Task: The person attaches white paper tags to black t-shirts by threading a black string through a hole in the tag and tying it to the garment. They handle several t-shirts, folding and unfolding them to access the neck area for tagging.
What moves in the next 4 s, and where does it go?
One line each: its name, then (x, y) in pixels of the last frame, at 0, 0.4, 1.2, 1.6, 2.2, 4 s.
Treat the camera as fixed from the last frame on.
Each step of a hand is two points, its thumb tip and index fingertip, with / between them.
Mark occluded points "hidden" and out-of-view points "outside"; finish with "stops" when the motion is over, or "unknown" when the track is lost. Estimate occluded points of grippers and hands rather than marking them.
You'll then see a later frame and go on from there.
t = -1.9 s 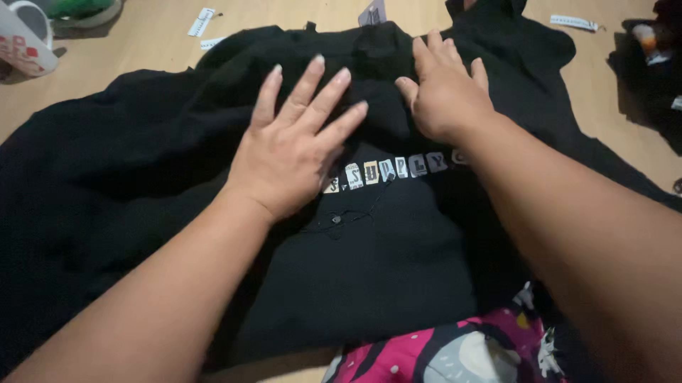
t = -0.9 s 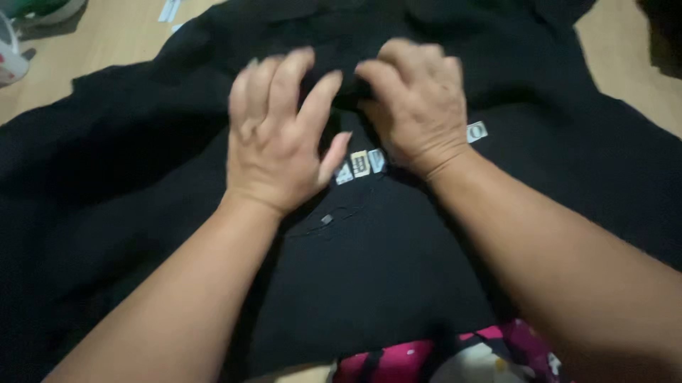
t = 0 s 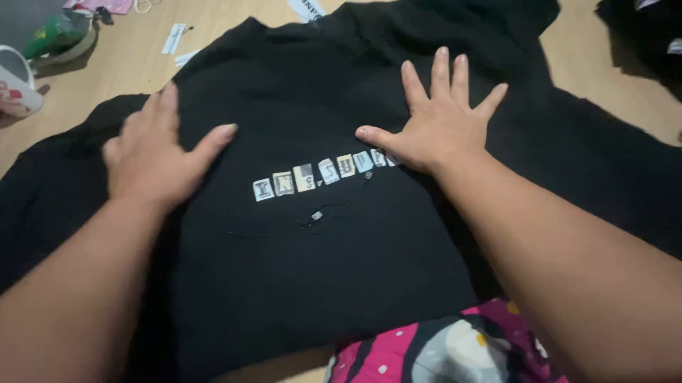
black t-shirt with block lettering: (336, 197) (337, 117) stops
left hand: (226, 125)/(170, 85) (182, 155)/(134, 124) (643, 355)/(631, 269) outside outside/(664, 334) outside
right hand: (356, 132)/(405, 63) (392, 137)/(431, 80) (666, 299)/outside outside (675, 338)/outside outside

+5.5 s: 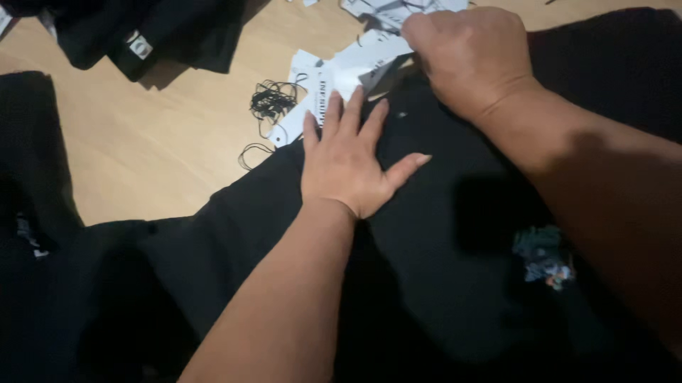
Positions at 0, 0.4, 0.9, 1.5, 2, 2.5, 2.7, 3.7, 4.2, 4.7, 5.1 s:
single white paper tag: hidden (394, 211) (415, 310) (403, 368) (419, 311) (419, 333) (415, 334) (426, 336) stops
bunch of white paper tags: (392, 59) (436, 152) (454, 283) (464, 293) stops
black tag string: hidden hidden hidden (435, 369) (457, 316) (456, 344) (457, 346) (461, 354) (462, 354) (455, 356) (460, 360)
left hand: (426, 153)/(386, 100) (422, 232)/(383, 172) (474, 382)/(444, 349) (425, 382)/(415, 330) (461, 331)/(458, 314) (459, 353)/(455, 351) (465, 351)/(456, 349) (453, 351)/(451, 353) (453, 352)/(451, 353) (450, 352)/(452, 357) (453, 350)/(451, 349)
right hand: (428, 43)/(429, 44) (435, 184)/(428, 171) (466, 336)/(444, 306) outside/(453, 381) (469, 334)/(464, 296) (472, 351)/(460, 325) (464, 350)/(460, 324) (465, 344)/(462, 341) (467, 346)/(463, 340) (454, 347)/(457, 341) (457, 348)/(454, 325)

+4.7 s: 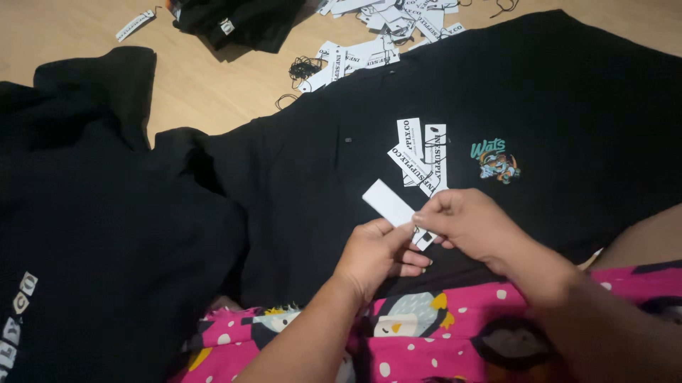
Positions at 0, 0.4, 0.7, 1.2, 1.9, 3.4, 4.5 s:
single white paper tag: (399, 213) (395, 212) (389, 209) (387, 205) (391, 202) (391, 202) (383, 227)
black tag string: (418, 231) (421, 234) (408, 227) (411, 211) (409, 217) (399, 213) (384, 243)
left hand: (413, 224)/(416, 237) (414, 218)/(416, 231) (402, 213)/(411, 225) (402, 217)/(406, 227) (417, 226)/(409, 226) (366, 214)/(379, 223) (381, 247)/(387, 245)
right hand: (416, 219)/(420, 222) (418, 220)/(418, 210) (416, 233)/(411, 214) (418, 201)/(419, 205) (416, 214)/(410, 211) (408, 222)/(418, 199) (393, 244)/(392, 228)

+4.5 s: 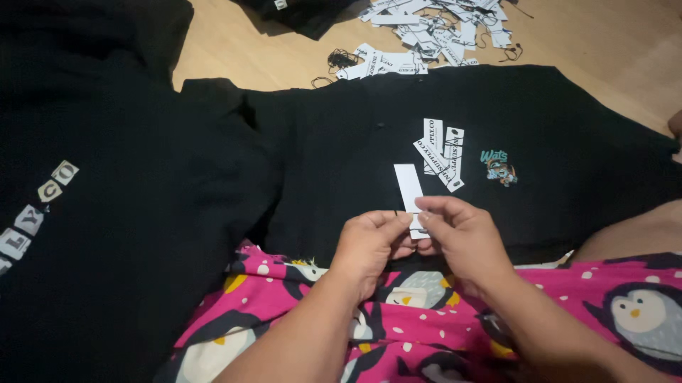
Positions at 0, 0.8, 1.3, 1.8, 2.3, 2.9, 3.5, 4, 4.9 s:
single white paper tag: (411, 200) (406, 210) (413, 225) (416, 203) (412, 218) (393, 201) (395, 175) (382, 202) (418, 189)
black tag string: (409, 215) (408, 221) (412, 221) (414, 212) (426, 209) (428, 201) (458, 192) (482, 174) hidden
left hand: (410, 215)/(410, 219) (408, 216)/(409, 219) (415, 238)/(409, 228) (415, 236)/(418, 227) (393, 227)/(401, 223) (373, 206)/(377, 206) (381, 199)/(381, 197) (374, 215)/(374, 209) (422, 239)/(408, 213)
right hand: (419, 216)/(417, 204) (413, 223)/(409, 223) (415, 218)/(411, 219) (418, 208)/(410, 210) (434, 203)/(432, 200) (458, 197)/(470, 223) (469, 184)/(462, 201) (489, 177)/(487, 165) (420, 157)/(441, 162)

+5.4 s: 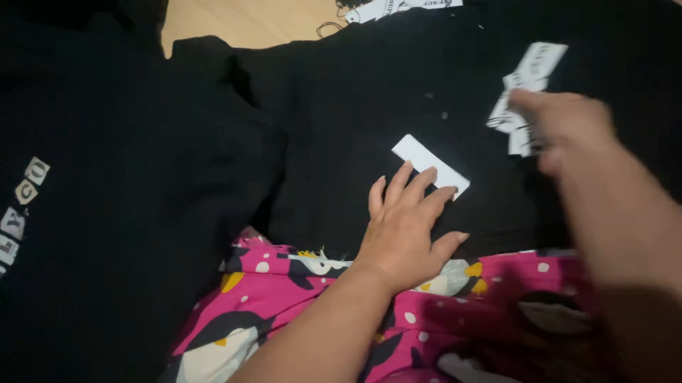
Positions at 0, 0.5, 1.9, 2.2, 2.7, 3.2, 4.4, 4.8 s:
bunch of white paper tags: (524, 101) (467, 152) (406, 159) (404, 165) (409, 182) (493, 285) (472, 284) (472, 284)
black tag string: hidden hidden (543, 118) (537, 122) (524, 136) (531, 134) (531, 117) (534, 91)
left hand: (461, 233)/(453, 192) (446, 196)/(405, 151) (396, 141)/(397, 147) (396, 146)/(396, 154) (405, 165)/(405, 171) (515, 266)/(501, 261) (450, 119)/(446, 91) (446, 64)/(434, 33)
right hand: (508, 98)/(523, 104) (458, 163)/(470, 162) (552, 112)/(553, 96) (540, 112)/(536, 105) (534, 123)/(530, 119) (540, 125)/(537, 123) (535, 107)/(530, 109) (537, 65)/(534, 71)

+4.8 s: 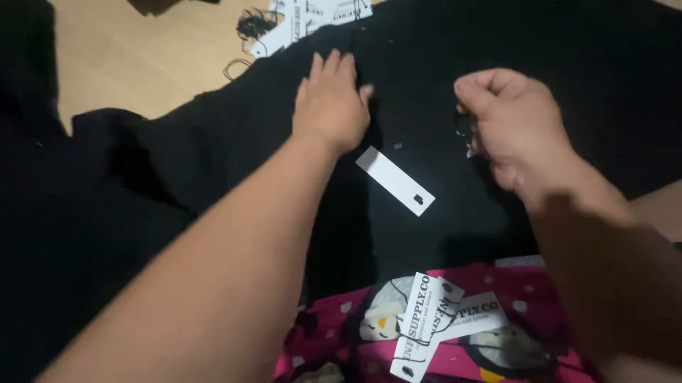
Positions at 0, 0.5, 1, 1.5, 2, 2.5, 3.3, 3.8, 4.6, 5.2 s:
black t-shirt with teal cartoon logo: (416, 154) (416, 154) (401, 143) (393, 129) (435, 133) (427, 158) (408, 164) (425, 160) (444, 155) (434, 151)
black tag string: (461, 110) (401, 60) (378, 38) (393, 24) (435, 102) (423, 178) (424, 190) (418, 183) (425, 194) (429, 195)
left hand: (367, 88)/(349, 53) (358, 54)/(353, 31) (359, 44)/(350, 31) (378, 21)/(368, 14) (416, 117)/(398, 107) (408, 209)/(423, 212) (417, 193)/(425, 204) (413, 178)/(413, 176) (429, 194)/(426, 186) (426, 189)/(426, 182)
right hand: (459, 82)/(457, 88) (402, 52)/(399, 53) (383, 33)/(378, 35) (393, 31)/(390, 29) (442, 101)/(432, 96) (434, 178)/(423, 168) (434, 188)/(424, 186) (435, 187)/(427, 183) (435, 192)/(430, 193) (437, 195)/(422, 180)

